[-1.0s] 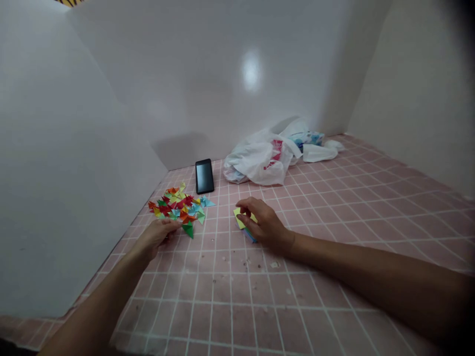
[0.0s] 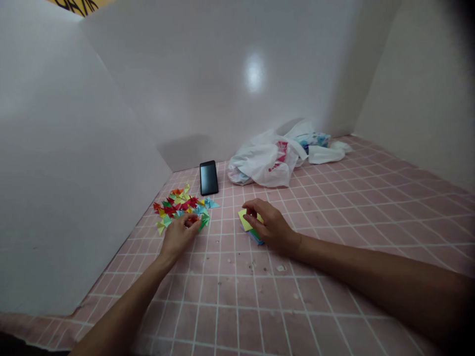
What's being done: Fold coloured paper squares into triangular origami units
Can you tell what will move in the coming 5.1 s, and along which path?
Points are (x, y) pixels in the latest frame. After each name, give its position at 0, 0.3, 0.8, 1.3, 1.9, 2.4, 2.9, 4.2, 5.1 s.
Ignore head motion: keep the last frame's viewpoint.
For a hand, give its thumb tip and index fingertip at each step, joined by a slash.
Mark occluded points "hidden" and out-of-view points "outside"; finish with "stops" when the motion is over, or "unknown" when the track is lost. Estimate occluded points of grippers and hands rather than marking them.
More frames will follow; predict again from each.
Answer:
green origami butterfly: (203, 221) (194, 230) (191, 230) (188, 230) (192, 230) (192, 229) (194, 226) stops
left hand: (200, 221)/(200, 220) (194, 230)/(196, 230) (190, 229)/(192, 228) (189, 229)/(189, 221) (190, 228)/(188, 221) (190, 228)/(193, 219) (190, 228)/(190, 217) (190, 228)/(189, 222) (191, 228)/(192, 225)
right hand: (247, 214)/(244, 211) (247, 214)/(243, 211) (248, 213)/(244, 210) (247, 213)/(243, 210) (247, 215)/(244, 212) (246, 215)/(243, 214) (246, 215)/(242, 214) (245, 217)/(241, 216) (250, 204)/(248, 202)

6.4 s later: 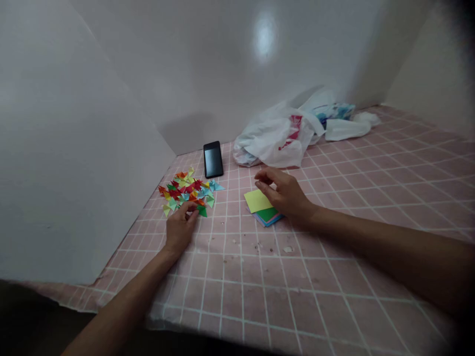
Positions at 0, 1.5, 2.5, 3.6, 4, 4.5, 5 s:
right hand: (258, 183)/(257, 183) (245, 189)/(246, 193) (203, 209)/(199, 207) (203, 208)/(199, 208) (204, 208)/(199, 209) (205, 187)/(200, 189) (228, 198)/(221, 199)

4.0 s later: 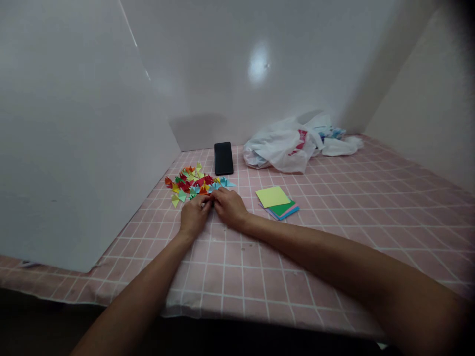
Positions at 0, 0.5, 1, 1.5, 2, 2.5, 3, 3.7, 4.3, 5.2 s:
right hand: (217, 201)/(211, 202) (227, 178)/(222, 179) (247, 191)/(239, 191) (216, 202)/(214, 203) stops

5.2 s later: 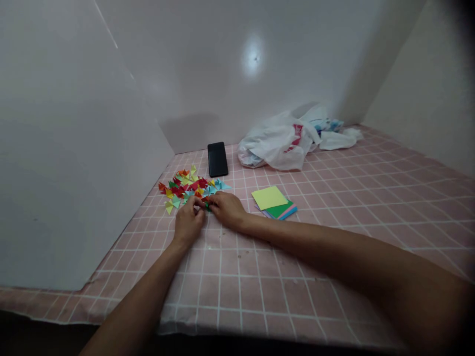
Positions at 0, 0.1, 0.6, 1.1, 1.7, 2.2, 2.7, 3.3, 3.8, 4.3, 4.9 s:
green origami butterfly: (206, 207) (207, 206) (210, 207) (210, 207) (196, 209) stops
yellow paper square: (269, 198) (269, 198) (269, 198) (269, 198) (269, 198) (271, 197) (269, 199) (274, 199) (279, 207) (277, 202) (279, 199)
left hand: (200, 212)/(204, 207) (200, 212)/(204, 207) (195, 210)/(196, 204) (190, 208)/(189, 207) (194, 208)/(197, 206) (275, 210)/(280, 206) (269, 208)/(269, 197) (269, 200)/(272, 202) (270, 199)/(266, 198) (272, 196)/(266, 195) (263, 199)/(274, 199)
right hand: (211, 205)/(208, 207) (211, 205)/(209, 207) (225, 194)/(220, 196) (285, 188)/(281, 192) (293, 191)/(286, 192) (281, 206)/(275, 202) (282, 203)/(279, 205) (287, 200)/(281, 202) (287, 199)/(287, 203) (286, 195)/(288, 197) (299, 195)/(289, 193)

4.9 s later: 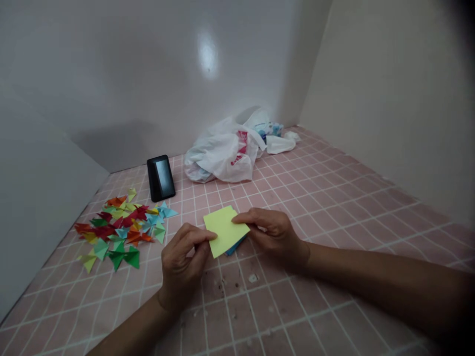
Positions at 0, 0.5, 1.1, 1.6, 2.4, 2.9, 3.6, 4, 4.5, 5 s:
yellow paper square: (226, 230) (224, 231) (220, 227) (221, 230) (220, 231) (221, 232) (221, 235) (222, 236) (224, 235) (224, 245)
left hand: (205, 237)/(216, 238) (210, 239)/(215, 233) (212, 234)/(212, 243) (212, 234)/(206, 242) (213, 234)/(203, 222) (215, 235)/(205, 219) (221, 236)/(216, 238) (221, 236)/(217, 239) (223, 237)/(217, 242) (224, 240)/(224, 248)
right hand: (244, 224)/(232, 225) (244, 227)/(229, 223) (236, 229)/(246, 235) (237, 230)/(248, 237) (234, 228)/(241, 228) (236, 226)/(241, 231) (234, 230)/(237, 232) (234, 229)/(241, 234) (234, 227)/(242, 234) (232, 235)/(238, 245)

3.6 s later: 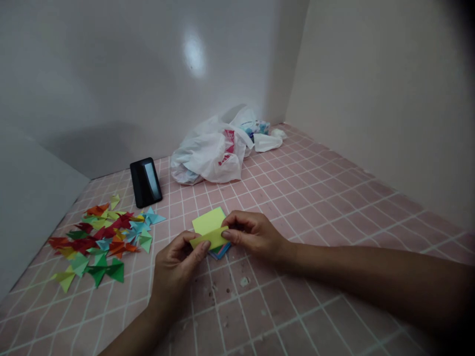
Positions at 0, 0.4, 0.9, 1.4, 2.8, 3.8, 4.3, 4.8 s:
yellow paper square: (210, 239) (211, 240) (211, 240) (212, 250) (212, 256) (211, 236) stops
left hand: (209, 242)/(204, 244) (209, 242)/(206, 245) (210, 242)/(205, 248) (212, 246)/(213, 254) (214, 246)/(210, 255) (206, 236)/(202, 241) (202, 234)/(194, 228) (200, 235)/(193, 234)
right hand: (222, 234)/(225, 236) (222, 233)/(229, 238) (222, 231)/(230, 238) (219, 240)/(226, 249) (219, 244)/(233, 251) (223, 234)/(230, 238) stops

